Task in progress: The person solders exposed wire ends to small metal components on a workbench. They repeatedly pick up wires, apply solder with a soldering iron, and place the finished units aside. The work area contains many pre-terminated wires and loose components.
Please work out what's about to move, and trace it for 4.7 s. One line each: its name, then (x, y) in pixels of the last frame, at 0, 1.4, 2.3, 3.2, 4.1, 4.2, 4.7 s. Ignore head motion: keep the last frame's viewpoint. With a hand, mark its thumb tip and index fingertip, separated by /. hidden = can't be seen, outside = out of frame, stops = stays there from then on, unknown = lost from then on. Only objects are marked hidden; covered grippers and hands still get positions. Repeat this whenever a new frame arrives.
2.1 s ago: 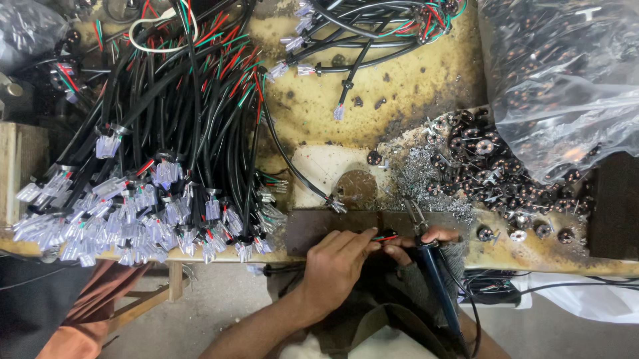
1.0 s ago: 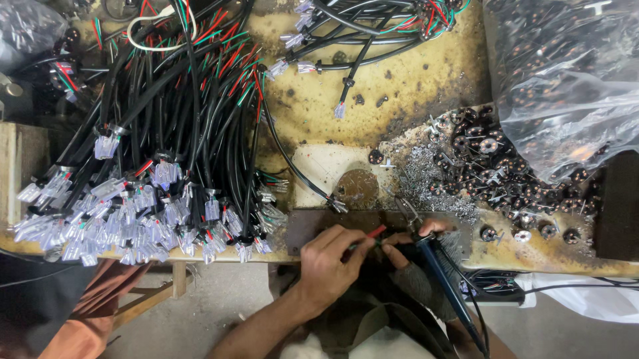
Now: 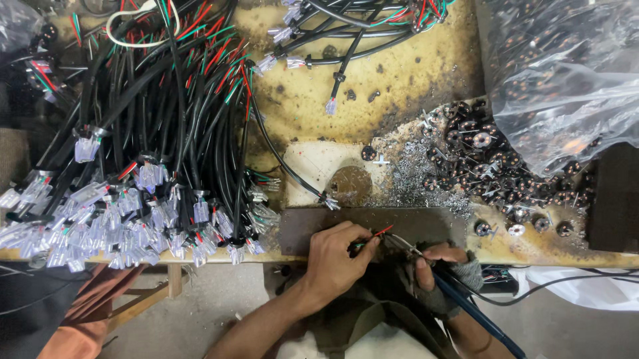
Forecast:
blue-handled soldering iron: (451, 291) (432, 299) (413, 263) (436, 262) (413, 270) stops
left hand: (376, 240)/(369, 239) (376, 241)/(370, 238) (374, 243)/(368, 226) (371, 245)/(367, 238) (361, 237)/(355, 239) (361, 240)/(357, 240) (366, 259)/(361, 259)
right hand: (423, 261)/(436, 255) (423, 268)/(431, 264) (385, 241)/(390, 233) (386, 236)/(401, 231) (376, 246)/(407, 227) (378, 246)/(387, 237) (375, 269)/(389, 251)

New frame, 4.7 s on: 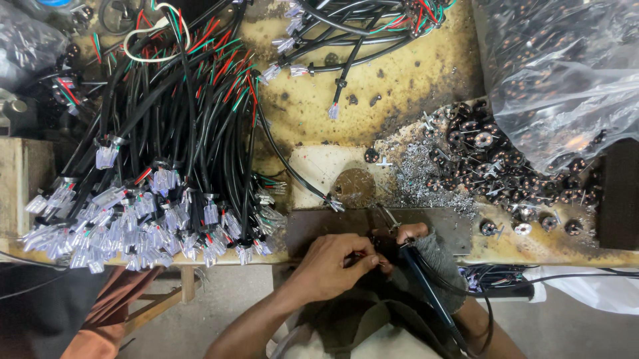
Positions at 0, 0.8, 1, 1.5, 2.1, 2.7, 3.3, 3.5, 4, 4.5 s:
blue-handled soldering iron: (419, 275) (445, 300) (445, 299) (454, 300) (441, 301) (450, 282) (454, 246) (442, 246) (432, 274) (436, 265)
left hand: (373, 261)/(369, 261) (378, 244)/(366, 247) (378, 243)/(366, 247) (378, 243)/(366, 246) (378, 244)/(367, 245) stops
right hand: (384, 272)/(397, 253) (418, 262)/(430, 256) (417, 266)/(426, 262) (429, 268)/(436, 265) (419, 268)/(427, 265) (419, 253)/(436, 240) (412, 235)/(432, 204) (408, 218)/(428, 201) (394, 243)/(419, 231) (390, 235)/(415, 223)

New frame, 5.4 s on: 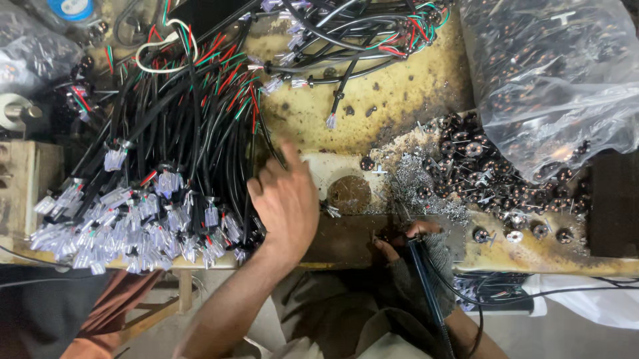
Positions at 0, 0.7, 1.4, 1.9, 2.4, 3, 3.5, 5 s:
blue-handled soldering iron: (424, 272) (446, 277) (447, 271) (444, 274) (436, 277) (417, 280) (447, 306) (441, 310)
black cable with clear connector: (274, 153) (350, 285) (338, 279) (330, 275) (322, 275) (307, 255) (325, 271) (329, 269)
left hand: (290, 169)/(279, 131) (377, 275)/(372, 271) (375, 264)/(373, 248) (371, 255)/(370, 246) (369, 260)/(367, 248) (352, 223)/(342, 223) (373, 251)/(365, 246) (375, 251)/(366, 246)
right hand: (379, 243)/(398, 234) (398, 248)/(426, 235) (394, 253)/(418, 230) (397, 250)/(421, 232) (389, 248)/(398, 248) (415, 236)/(405, 248) (417, 269)/(428, 260) (417, 274)/(426, 266)

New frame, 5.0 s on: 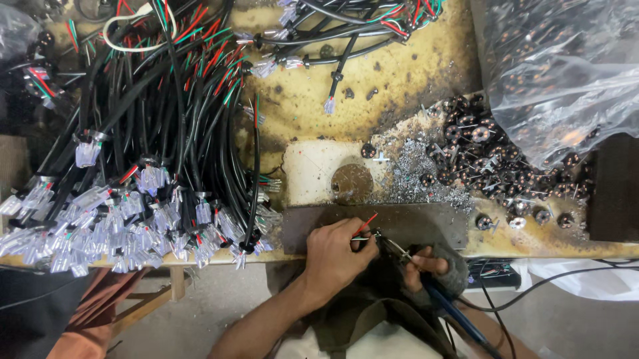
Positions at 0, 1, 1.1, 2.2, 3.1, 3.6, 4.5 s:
blue-handled soldering iron: (437, 294) (431, 266) (438, 261) (432, 264) (414, 271) (435, 291) (436, 296)
left hand: (372, 238)/(363, 233) (375, 238)/(374, 227) (374, 237)/(373, 227) (363, 225)/(354, 230) (361, 237)/(354, 236) (366, 237)/(355, 239) (367, 237)/(355, 238)
right hand: (413, 260)/(423, 252) (388, 239)/(404, 229) (387, 238)/(393, 234) (375, 244)/(385, 240) (376, 246)/(390, 234) (403, 260)/(409, 254) (408, 271)/(415, 267)

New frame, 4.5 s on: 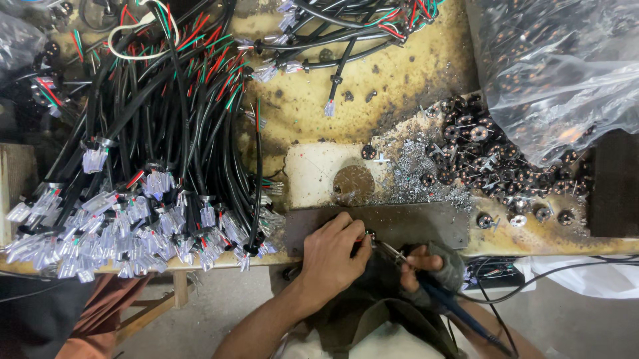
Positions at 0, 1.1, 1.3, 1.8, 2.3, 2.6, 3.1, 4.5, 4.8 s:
blue-handled soldering iron: (439, 296) (417, 290) (456, 243) (444, 257) (420, 269) (435, 253) (423, 259) (440, 258) (449, 256)
black cable with clear connector: (329, 261) (327, 259) (328, 258) (331, 256) (333, 257) (332, 256) (333, 257) (350, 9) (350, 9)
black cable with clear connector: (260, 176) (260, 176) (260, 176) (260, 176) (260, 176) (260, 176) (260, 176) (355, 269) (351, 268)
small round metal component: (370, 235) (369, 234) (370, 233) (376, 231) (375, 231) (374, 231) (373, 232) (407, 55) (407, 55)
small round metal component: hidden hidden hidden hidden (419, 227) hidden hidden (384, 220) (384, 220)
left hand: (369, 238)/(357, 239) (368, 237)/(357, 237) (368, 236)/(357, 237) (371, 236)/(362, 234) (370, 237)/(361, 235) (371, 233)/(361, 233) (368, 237)/(358, 236) (383, 261)/(367, 266) (379, 251)/(373, 256)
right hand: (411, 272)/(418, 267) (393, 260)/(409, 262) (428, 202)/(434, 197) (441, 206)/(424, 195) (416, 254)/(403, 225) (423, 225)/(414, 200) (382, 234)/(409, 215) (394, 231)/(414, 219) (397, 223)/(415, 213)

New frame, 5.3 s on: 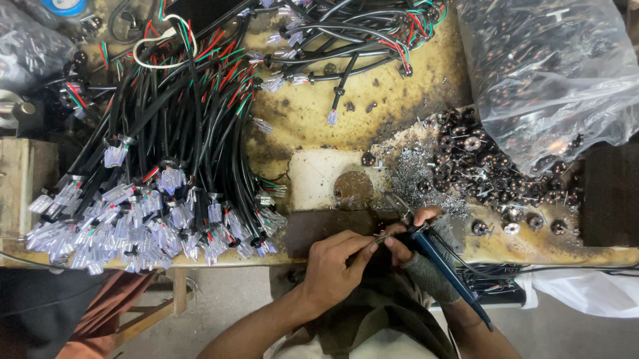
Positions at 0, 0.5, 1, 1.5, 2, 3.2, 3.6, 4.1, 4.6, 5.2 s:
blue-handled soldering iron: (440, 265) (439, 265) (443, 265) (435, 267) (438, 263) (427, 277) (445, 299) (448, 300) (440, 305) (440, 274)
black cable with clear connector: (334, 269) (328, 268) (314, 267) (319, 270) (324, 276) (323, 265) (328, 264) stops
left hand: (373, 246)/(371, 240) (372, 245)/(368, 241) (367, 234)/(365, 241) (370, 241)/(363, 234) (364, 250)/(366, 243) (368, 245)/(363, 238) stops
right hand: (390, 240)/(416, 222) (386, 234)/(414, 219) (388, 248)/(405, 235) (384, 240)/(397, 233) (384, 240)/(408, 224) (392, 255)/(413, 234) (415, 262)/(420, 261) (413, 265)/(421, 262) (413, 266)/(416, 268) (399, 252)/(407, 243)

